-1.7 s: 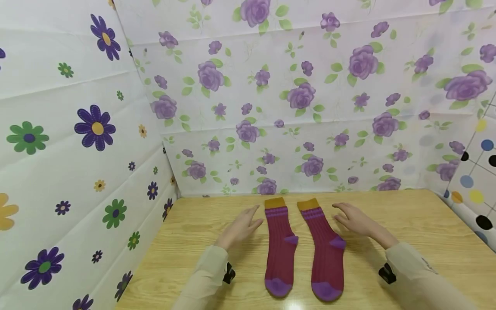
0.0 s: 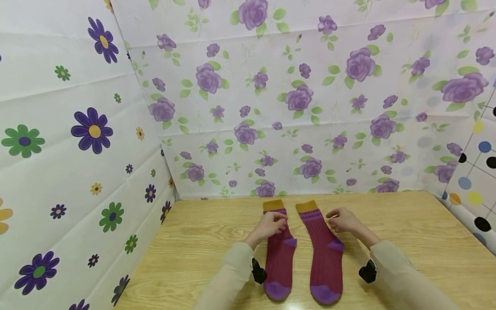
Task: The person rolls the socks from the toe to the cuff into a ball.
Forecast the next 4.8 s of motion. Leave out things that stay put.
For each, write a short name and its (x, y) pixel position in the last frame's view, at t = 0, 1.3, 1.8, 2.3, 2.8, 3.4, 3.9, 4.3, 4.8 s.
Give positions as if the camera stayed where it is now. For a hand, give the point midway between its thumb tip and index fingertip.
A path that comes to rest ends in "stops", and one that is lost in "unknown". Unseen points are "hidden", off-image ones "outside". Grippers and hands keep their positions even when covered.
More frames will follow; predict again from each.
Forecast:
maroon sock with purple toe and mustard cuff: (325, 250) (325, 250) (324, 249) (325, 248) (322, 244) (322, 244) (320, 240) (317, 237) (312, 234)
left hand: (283, 218) (302, 222) (302, 222) (301, 222) (302, 223) (312, 240) (315, 246) (311, 248) (306, 251)
right hand: (323, 218) (317, 222) (313, 215) (312, 211) (310, 204) (310, 200) (311, 195) (313, 192) (309, 191)

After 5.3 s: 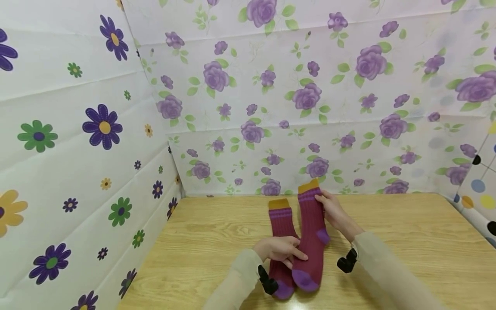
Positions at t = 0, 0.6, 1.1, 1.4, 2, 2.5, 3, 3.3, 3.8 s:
maroon sock with purple toe and mustard cuff: (312, 235) (307, 237) (302, 238) (300, 239) (295, 239) (290, 241) (286, 242) stops
left hand: (304, 253) (298, 253) (294, 253) (292, 253) (287, 254) (282, 257) (277, 258) (275, 259) (266, 262)
right hand: (311, 190) (305, 192) (300, 194) (296, 196) (291, 198) (285, 200) (280, 201) (279, 204) (279, 206)

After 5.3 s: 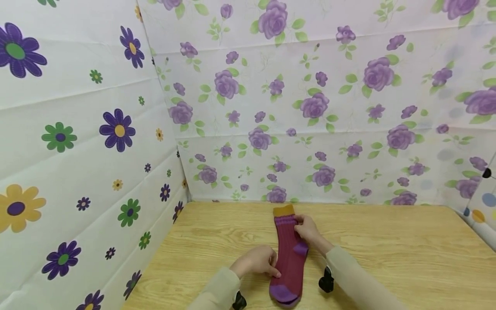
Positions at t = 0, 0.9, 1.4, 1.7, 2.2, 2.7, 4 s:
left hand: (273, 270) (277, 265) (276, 261) (273, 262) (272, 262) (272, 265) (275, 291)
right hand: (291, 220) (290, 236) (290, 242) (289, 243) (286, 250) (285, 255) (280, 294)

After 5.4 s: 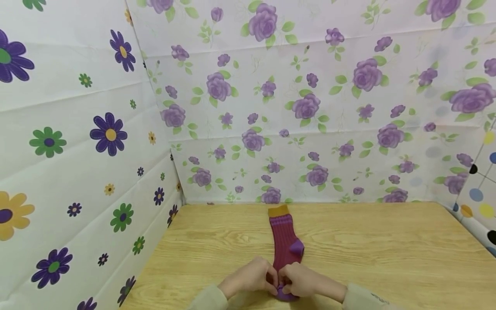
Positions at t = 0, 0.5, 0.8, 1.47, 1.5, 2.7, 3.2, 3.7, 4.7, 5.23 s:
left hand: (274, 287) (279, 292) (279, 291) (277, 287) (277, 287) (281, 279) (277, 279) (277, 277) (274, 270) (273, 266)
right hand: (278, 286) (281, 283) (282, 282) (285, 288) (285, 288) (287, 276) (287, 276) (285, 277) (287, 272) (285, 269)

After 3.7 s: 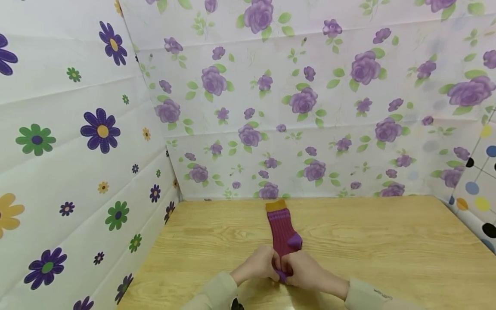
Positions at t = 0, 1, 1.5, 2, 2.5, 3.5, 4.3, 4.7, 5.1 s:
left hand: (275, 272) (271, 266) (271, 261) (277, 268) (274, 263) (276, 259) (278, 254) (276, 253) (278, 260)
right hand: (283, 273) (285, 268) (283, 265) (283, 262) (283, 261) (280, 259) (282, 256) (284, 256) (287, 253)

